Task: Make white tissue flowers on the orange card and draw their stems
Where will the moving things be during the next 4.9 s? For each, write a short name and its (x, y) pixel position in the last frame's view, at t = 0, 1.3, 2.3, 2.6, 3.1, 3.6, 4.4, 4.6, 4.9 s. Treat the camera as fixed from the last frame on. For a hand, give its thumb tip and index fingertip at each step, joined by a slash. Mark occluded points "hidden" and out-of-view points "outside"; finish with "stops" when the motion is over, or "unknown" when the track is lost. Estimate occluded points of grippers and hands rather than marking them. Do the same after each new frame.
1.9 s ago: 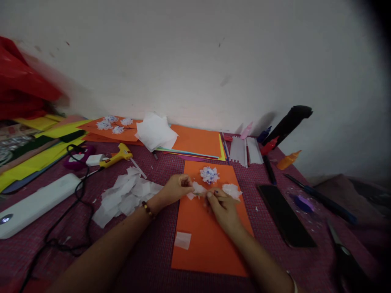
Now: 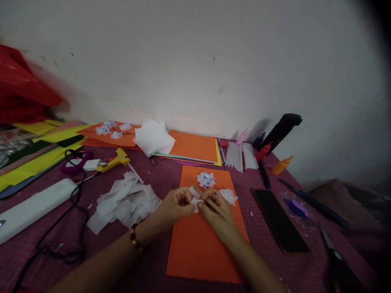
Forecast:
wooden craft stick: (211, 207) (218, 191) (215, 190) (217, 193) (209, 197) (224, 193) (222, 193) (218, 194) (213, 196)
small white tissue square: (195, 203) (184, 190) (196, 199) (195, 198) hidden hidden hidden hidden hidden
small white tissue square: hidden hidden hidden hidden hidden hidden (143, 164) (171, 188) (170, 183)
left hand: (199, 208)/(189, 205) (183, 187)/(182, 188) (193, 199)/(191, 202) (191, 197)/(189, 200) (181, 188)/(185, 187) (181, 185)/(183, 187) (141, 168)/(140, 170) (171, 188)/(170, 189) (174, 183)/(171, 183)
right hand: (199, 205)/(204, 202) (213, 188)/(211, 193) (211, 188)/(207, 195) (212, 193)/(208, 201) (205, 198)/(197, 200) (215, 193)/(214, 200) (213, 192)/(211, 197) (213, 191)/(211, 199) (210, 194)/(208, 200)

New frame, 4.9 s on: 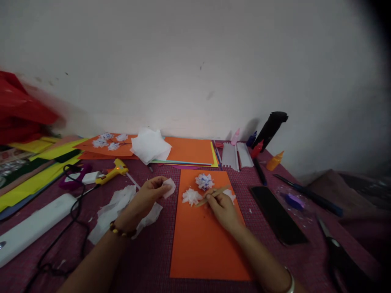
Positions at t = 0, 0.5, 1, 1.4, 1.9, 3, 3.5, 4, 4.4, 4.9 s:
wooden craft stick: (211, 197) (209, 193) (212, 192) (212, 193) (217, 194) (219, 192) (213, 192) (215, 192) (216, 192) (213, 193)
small white tissue square: (169, 188) (177, 196) (193, 208) (191, 205) (189, 203) hidden hidden hidden hidden hidden
small white tissue square: hidden hidden hidden hidden hidden hidden hidden (115, 183) (190, 190) (193, 212)
left hand: (172, 187)/(169, 188) (182, 198)/(178, 202) (195, 211)/(190, 213) (189, 206)/(185, 206) (185, 199)/(186, 202) (181, 211)/(189, 189) (121, 190)/(124, 192) (107, 186)/(107, 187) (186, 190)/(184, 184) (188, 209)/(185, 210)
right hand: (208, 195)/(206, 201) (206, 191)/(204, 195) (207, 190)/(204, 194) (207, 190)/(205, 194) (211, 192)/(208, 196) (213, 189)/(211, 196) (208, 191)/(208, 197) unknown

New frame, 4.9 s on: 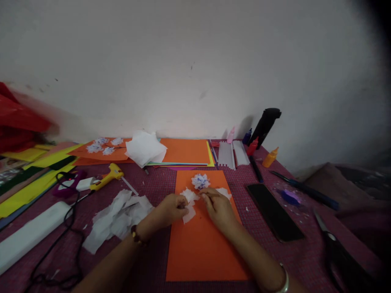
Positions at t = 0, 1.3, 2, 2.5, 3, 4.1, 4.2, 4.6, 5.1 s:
wooden craft stick: (208, 194) (218, 186) (203, 205) (206, 202) (213, 196) (218, 193) (218, 193) (216, 195) (214, 199)
small white tissue square: (189, 213) (194, 199) (189, 199) (189, 199) (192, 203) hidden hidden hidden hidden
small white tissue square: hidden hidden hidden hidden hidden (120, 197) (116, 200) (127, 200) (164, 183)
left hand: (184, 211)/(181, 212) (178, 195)/(181, 196) (175, 198)/(181, 198) (187, 202)/(192, 198) (190, 203)/(193, 203) (108, 193)/(108, 195) (106, 196)/(105, 198) (123, 197)/(121, 200) (163, 187)/(157, 185)
right hand: (206, 195)/(199, 198) (214, 185)/(212, 190) (198, 205)/(193, 209) (200, 203)/(194, 207) (206, 194)/(202, 201) (208, 192)/(208, 199) unknown

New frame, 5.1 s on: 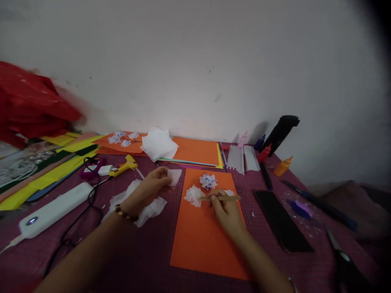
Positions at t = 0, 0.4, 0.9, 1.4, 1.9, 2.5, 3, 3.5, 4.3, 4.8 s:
wooden craft stick: (220, 198) (213, 201) (216, 198) (210, 195) (214, 196) (214, 196) (214, 195) (212, 199) (208, 204) (219, 198)
small white tissue square: (174, 177) (187, 194) (182, 190) (190, 197) (190, 205) (188, 209) (196, 198) (196, 196) hidden hidden
left hand: (173, 180)/(168, 178) (188, 194)/(184, 199) (183, 188)/(180, 189) (189, 196)/(189, 199) (185, 203)/(187, 206) (186, 206)/(191, 204) (191, 200)/(193, 203) (193, 194)/(194, 198) (182, 193)/(190, 193) (182, 194)/(188, 196)
right hand: (212, 196)/(209, 204) (207, 201)/(202, 202) (208, 198)/(205, 205) (204, 194)/(200, 201) (208, 196)/(202, 202) (208, 196)/(202, 202) (210, 196)/(205, 201) (206, 199)/(200, 203) (204, 203)/(197, 201) (211, 198)/(206, 201)

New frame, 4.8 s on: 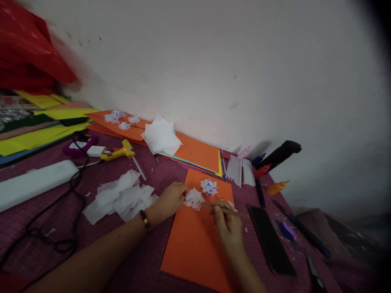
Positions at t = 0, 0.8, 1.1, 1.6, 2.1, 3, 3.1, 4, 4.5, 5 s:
wooden craft stick: (222, 209) (208, 211) (207, 212) (222, 209) (220, 208) (214, 215) (213, 218) (223, 214) (203, 212) (222, 217)
small white tissue square: hidden hidden hidden hidden hidden (189, 193) (192, 188) (193, 203) hidden hidden
left hand: (180, 196)/(186, 199) (179, 196)/(186, 199) (179, 196)/(186, 199) (181, 197)/(188, 197) (118, 210)/(119, 208) (187, 189)/(185, 189) (191, 187)/(189, 187) (188, 199)/(193, 198) (183, 193)/(193, 189) (183, 193)/(194, 187)
right hand: (214, 207)/(207, 209) (203, 210)/(196, 207) (203, 210)/(195, 208) (212, 207)/(207, 209) (209, 209)/(205, 211) (208, 213)/(201, 215) (205, 216)/(198, 215) (214, 208)/(207, 210) (201, 219)/(193, 216) (213, 211)/(206, 212)

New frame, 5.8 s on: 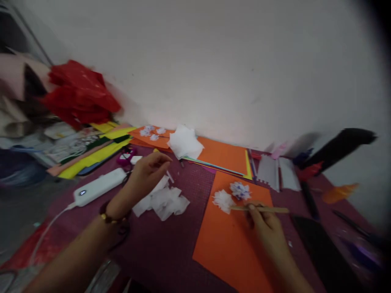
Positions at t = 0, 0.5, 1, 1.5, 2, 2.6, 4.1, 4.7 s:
wooden craft stick: (259, 208) (255, 210) (255, 210) (255, 213) (245, 209) stops
small white tissue square: hidden hidden (171, 183) (218, 196) (210, 189) (213, 192) (212, 201) (219, 205)
left hand: (169, 167)/(172, 166) (139, 215)/(136, 215) (171, 185)/(170, 187) (213, 200)/(213, 198) (210, 196)/(211, 193) (217, 199)/(214, 196) (211, 202)/(212, 206) (217, 202)/(219, 202)
right hand: (247, 206)/(244, 212) (243, 209)/(241, 214) (247, 207)/(241, 209) (248, 211)/(239, 212) (238, 207)/(232, 211) (239, 202)/(235, 204) (241, 205)/(236, 210) (239, 203)/(234, 206)

